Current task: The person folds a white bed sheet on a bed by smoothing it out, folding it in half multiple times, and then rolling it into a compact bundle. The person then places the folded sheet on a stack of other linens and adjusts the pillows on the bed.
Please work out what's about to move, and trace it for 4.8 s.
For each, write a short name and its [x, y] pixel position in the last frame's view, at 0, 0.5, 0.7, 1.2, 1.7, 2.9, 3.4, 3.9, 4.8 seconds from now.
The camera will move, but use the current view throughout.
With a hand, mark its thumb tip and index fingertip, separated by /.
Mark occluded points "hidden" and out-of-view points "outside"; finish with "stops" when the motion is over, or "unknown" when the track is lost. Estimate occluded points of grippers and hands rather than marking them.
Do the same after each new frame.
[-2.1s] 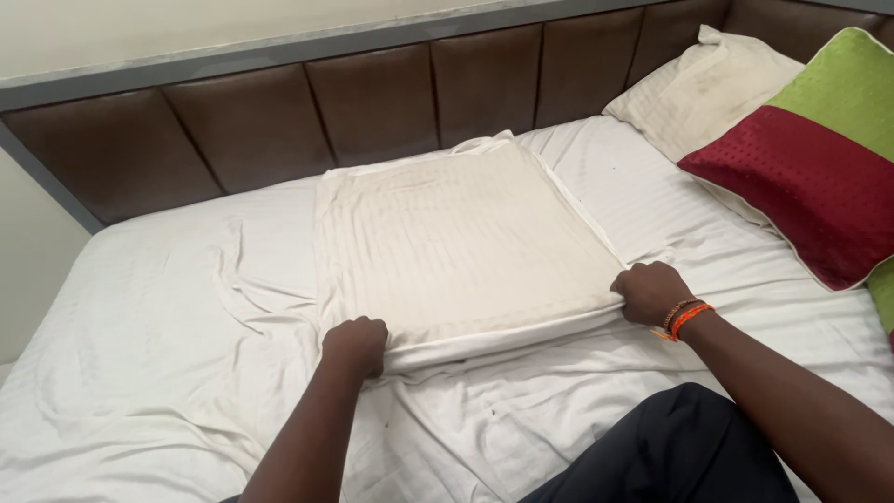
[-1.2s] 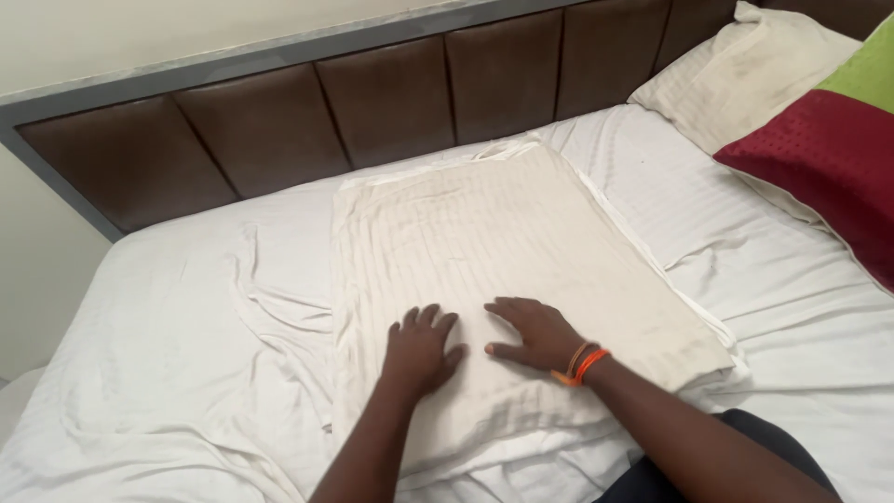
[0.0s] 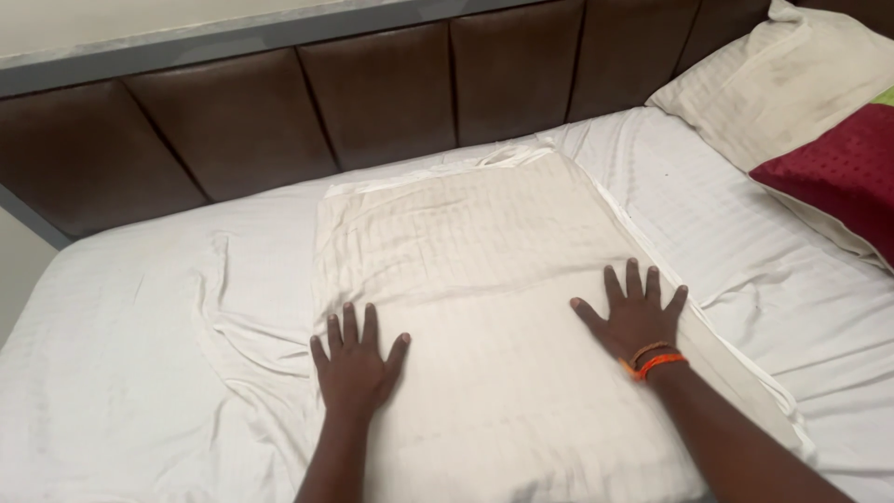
left hand: [405, 338]/[366, 306] [452, 334]/[421, 296] [401, 322]/[361, 294] [464, 292]/[436, 254] [435, 293]/[425, 252] [409, 228]/[385, 197] [419, 224]/[415, 185] [365, 192]/[346, 174] [369, 199]/[341, 179]
right hand: [571, 306]/[607, 268] [521, 322]/[534, 271] [574, 293]/[605, 254] [495, 299]/[496, 253] [478, 294]/[469, 256] [452, 221]/[460, 185] [472, 209]/[470, 176] [519, 171]/[535, 148] [534, 170]/[552, 145]

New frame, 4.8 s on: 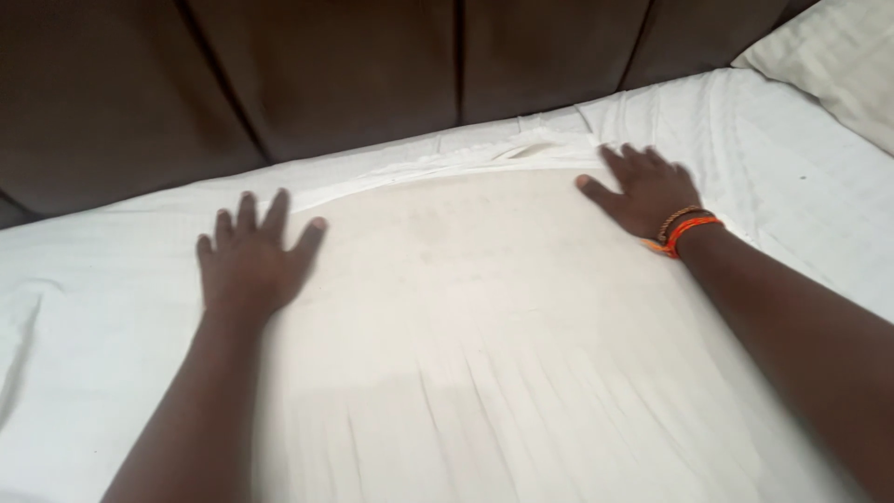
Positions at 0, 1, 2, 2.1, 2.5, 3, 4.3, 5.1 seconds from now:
left hand: [321, 232]/[280, 195] [302, 439]/[252, 392] outside/[407, 464] outside/[402, 480] outside/[386, 491] outside outside outside
right hand: [577, 191]/[603, 150] [674, 396]/[728, 336] outside/[491, 497] outside/[527, 473] outside/[653, 438] outside/[707, 441] outside/[751, 459] outside/[657, 494]

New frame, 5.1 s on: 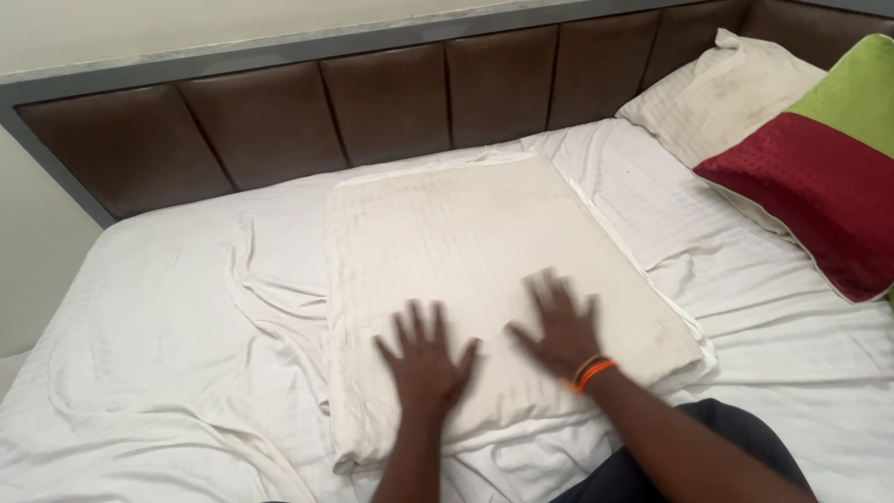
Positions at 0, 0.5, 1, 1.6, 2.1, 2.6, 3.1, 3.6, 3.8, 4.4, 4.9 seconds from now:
left hand: [467, 338]/[420, 305] [428, 343]/[386, 317] [402, 376]/[374, 328] [420, 338]/[387, 304] [467, 369]/[447, 314] [495, 388]/[465, 320] [496, 382]/[464, 325] [421, 337]/[389, 306] [422, 336]/[391, 304] [415, 329]/[373, 302] [456, 340]/[422, 299]
right hand: [509, 330]/[532, 278] [550, 304]/[595, 274] [559, 325]/[579, 272] [545, 305]/[565, 268] [506, 363]/[508, 306] [505, 431]/[480, 330] [493, 358]/[490, 316] [563, 297]/[614, 271] [572, 293]/[631, 269] [592, 291]/[656, 277] [606, 295]/[641, 297]

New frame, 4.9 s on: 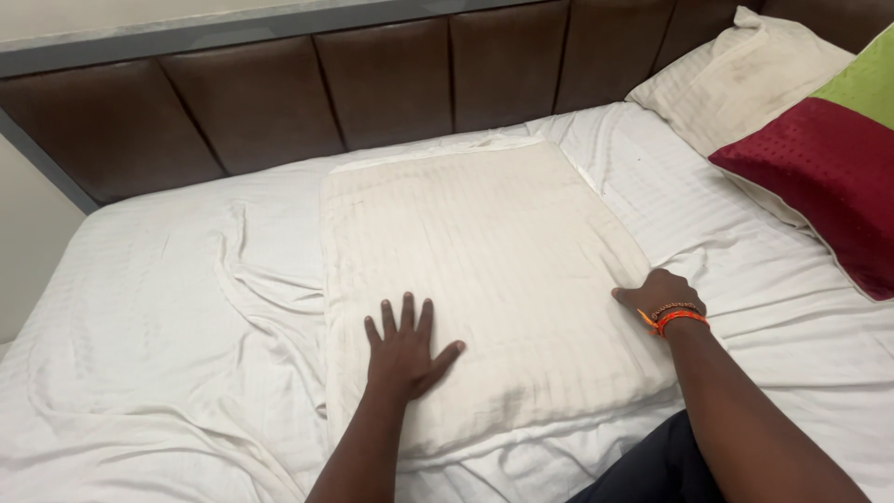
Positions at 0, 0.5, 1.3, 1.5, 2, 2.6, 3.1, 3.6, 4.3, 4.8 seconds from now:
folded white bed sheet: [486, 289] [485, 292] [485, 292] [485, 292] [485, 292] [479, 270] [472, 271] [472, 278] [476, 271] [475, 261]
left hand: [459, 342]/[422, 299] [491, 380]/[454, 322] [441, 289]/[399, 266] [426, 256]/[385, 232] [407, 190]/[369, 173] [381, 158]/[349, 151] [383, 163]/[356, 170] [394, 167]/[363, 173] [386, 216]/[384, 204] [384, 259]/[377, 258]
right hand: [613, 292]/[648, 294] [623, 290]/[649, 260] [499, 291]/[525, 243] [492, 262]/[526, 216] [479, 195]/[515, 160] [483, 157]/[496, 128] [484, 166]/[504, 140] [486, 163]/[512, 149] [530, 201]/[525, 191] [558, 238]/[548, 211]

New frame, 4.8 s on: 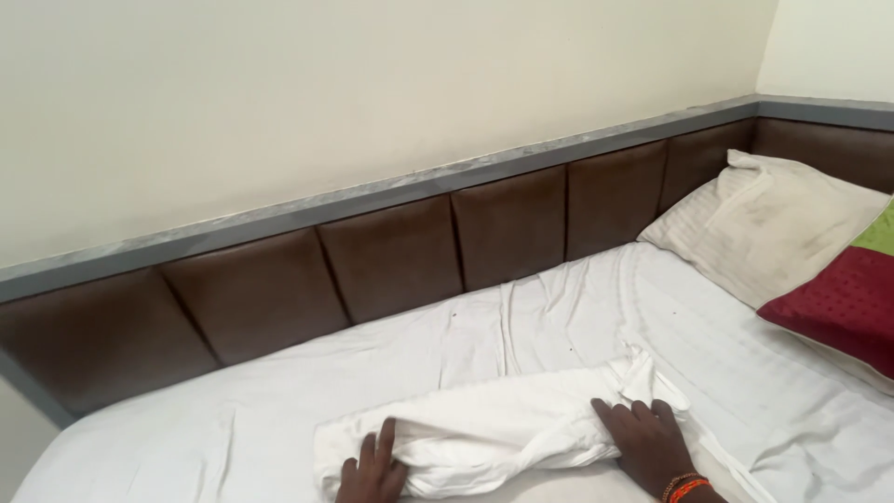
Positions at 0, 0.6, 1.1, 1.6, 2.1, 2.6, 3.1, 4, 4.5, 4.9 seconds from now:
folded white bed sheet: [510, 447] outside outside outside outside outside outside outside outside outside
left hand: [399, 472]/[390, 471] outside outside outside outside outside outside outside outside outside/[443, 481]
right hand: [619, 441]/[600, 406] [644, 485]/[638, 447] outside outside outside outside outside outside outside outside/[535, 454]

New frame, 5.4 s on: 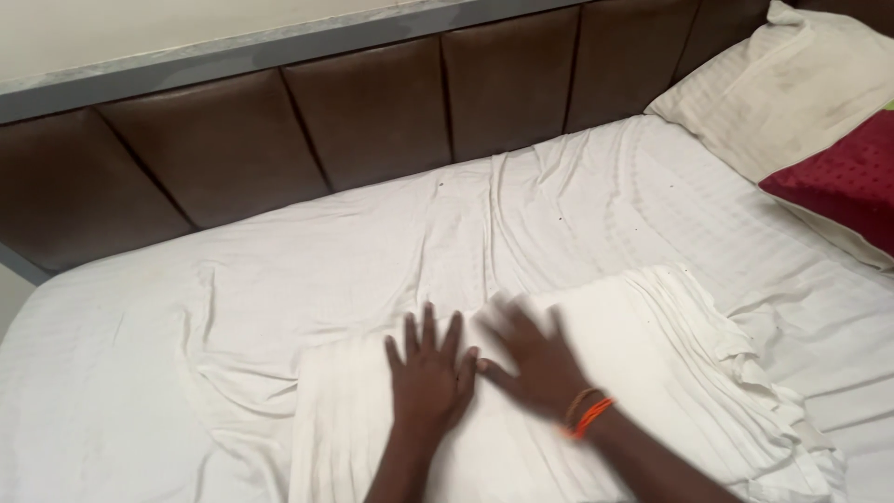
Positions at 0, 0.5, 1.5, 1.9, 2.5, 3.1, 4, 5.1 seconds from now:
left hand: [474, 354]/[447, 313] [397, 369]/[356, 333] [369, 403]/[315, 376] [397, 398]/[348, 353] [465, 402]/[450, 352] [453, 378]/[446, 329] [359, 380]/[308, 354] [362, 394]/[311, 408]
right hand: [481, 368]/[484, 317] [572, 315]/[599, 271] [579, 338]/[626, 290] [536, 365]/[567, 313] [488, 394]/[500, 333] [463, 410]/[456, 353] [535, 349]/[561, 288] [647, 341]/[699, 336]

